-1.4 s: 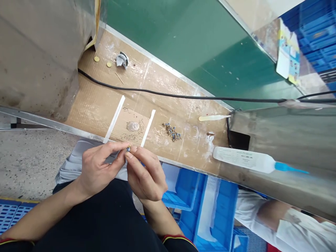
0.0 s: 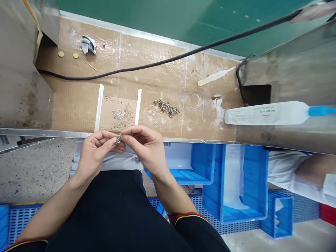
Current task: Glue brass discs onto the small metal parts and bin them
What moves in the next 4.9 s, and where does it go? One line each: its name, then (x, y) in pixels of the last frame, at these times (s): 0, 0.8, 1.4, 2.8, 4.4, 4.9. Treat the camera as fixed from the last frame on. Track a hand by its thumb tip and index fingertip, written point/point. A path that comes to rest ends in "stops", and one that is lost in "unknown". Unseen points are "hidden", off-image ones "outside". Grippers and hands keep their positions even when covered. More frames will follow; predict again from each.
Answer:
small metal part with brass disc: (118, 140) (120, 143) (130, 143) (171, 140) hidden hidden
left hand: (122, 137)/(119, 139) (125, 146)/(122, 152) (132, 145)/(125, 151) (138, 155)/(133, 155) unknown
right hand: (121, 137)/(122, 135) (123, 140)/(122, 139) (132, 146)/(129, 141) (174, 137)/(175, 138) (157, 117)/(156, 114) (162, 110)/(158, 111)

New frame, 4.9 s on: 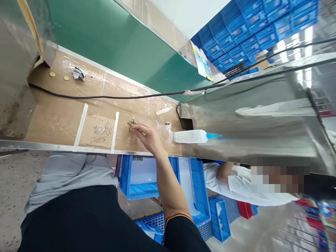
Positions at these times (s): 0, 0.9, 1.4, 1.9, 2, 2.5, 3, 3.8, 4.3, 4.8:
brass disc: hidden (85, 141) (83, 142) (83, 142) (83, 142) (84, 142) (83, 142) (85, 141) (93, 144) (94, 145)
small metal part: hidden (127, 133) (111, 131) (104, 130) (104, 130) (104, 131) (107, 130) (110, 128) (95, 144) (95, 145)
right hand: (135, 129)/(132, 130) (129, 134)/(126, 134) (114, 131)/(111, 130) (110, 131)/(104, 131) (110, 131)/(103, 131) (109, 131)/(104, 131) (111, 129)/(107, 129) (114, 129)/(111, 127) (100, 146)/(95, 144) (100, 147)/(95, 145)

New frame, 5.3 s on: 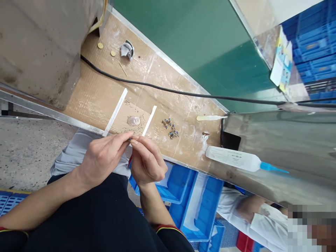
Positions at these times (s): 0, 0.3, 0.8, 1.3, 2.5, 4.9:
brass disc: (128, 137) (128, 137) (130, 142) (136, 145) hidden hidden
small metal part: (130, 141) (128, 140) (129, 145) (136, 148) (164, 157) hidden
left hand: (128, 141)/(135, 135) (124, 141)/(132, 135) (125, 143)/(132, 139) (140, 146)/(138, 133) (141, 151)/(132, 134) unknown
right hand: (134, 145)/(132, 141) (132, 148)/(134, 144) (132, 141)/(134, 141) (140, 147)/(135, 144) (166, 154)/(166, 156) (147, 123)/(142, 122)

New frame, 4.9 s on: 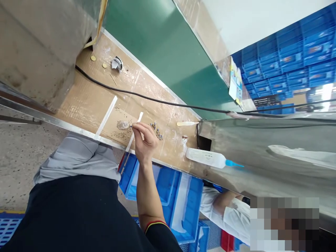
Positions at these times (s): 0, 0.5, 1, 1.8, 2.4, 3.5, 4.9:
brass disc: hidden hidden hidden (78, 144) (79, 144) (109, 140) hidden
small metal part: (130, 127) (130, 126) (128, 126) (129, 124) (130, 123) (119, 140) (124, 145)
right hand: (135, 127)/(131, 126) (134, 127)/(130, 126) (134, 127)/(129, 126) (134, 125)/(129, 124) (136, 125)/(130, 123) (126, 142)/(124, 140) (129, 146)/(128, 145)

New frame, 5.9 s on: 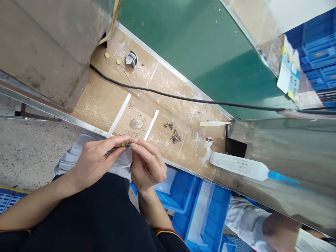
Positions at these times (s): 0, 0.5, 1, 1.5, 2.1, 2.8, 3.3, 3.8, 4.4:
brass disc: (124, 144) hidden hidden hidden hidden (136, 149) (135, 151) (139, 150) hidden
small metal part: (128, 144) (127, 146) (128, 151) (131, 151) (133, 155) (136, 156) (136, 159) (138, 155) (163, 171)
left hand: (125, 147)/(132, 138) (124, 147)/(132, 140) (125, 148)/(133, 145) (128, 149)/(136, 144) (130, 152)/(139, 149) (134, 151)/(141, 150) (129, 151)/(134, 153) (136, 153)/(135, 155) (143, 164)/(135, 165)
right hand: (134, 147)/(132, 145) (131, 151)/(131, 149) (127, 160)/(127, 159) (128, 162)/(132, 161) (132, 164)/(133, 164) (138, 164)/(144, 162) (139, 152)/(137, 152) (142, 154)/(140, 152) (169, 171)/(165, 169)

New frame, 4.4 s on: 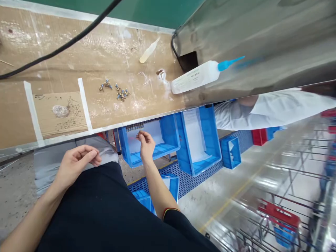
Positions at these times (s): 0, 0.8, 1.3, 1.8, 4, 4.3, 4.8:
tiny metal piece: hidden hidden hidden hidden (125, 109) (124, 112) (121, 115)
left hand: (96, 150)/(95, 154) (35, 182)/(40, 185) (44, 168)/(48, 160) outside (127, 112)/(127, 108) unknown
right hand: (141, 133)/(140, 132) (139, 140)/(138, 137) (90, 140)/(90, 138) (76, 171)/(84, 165) unknown

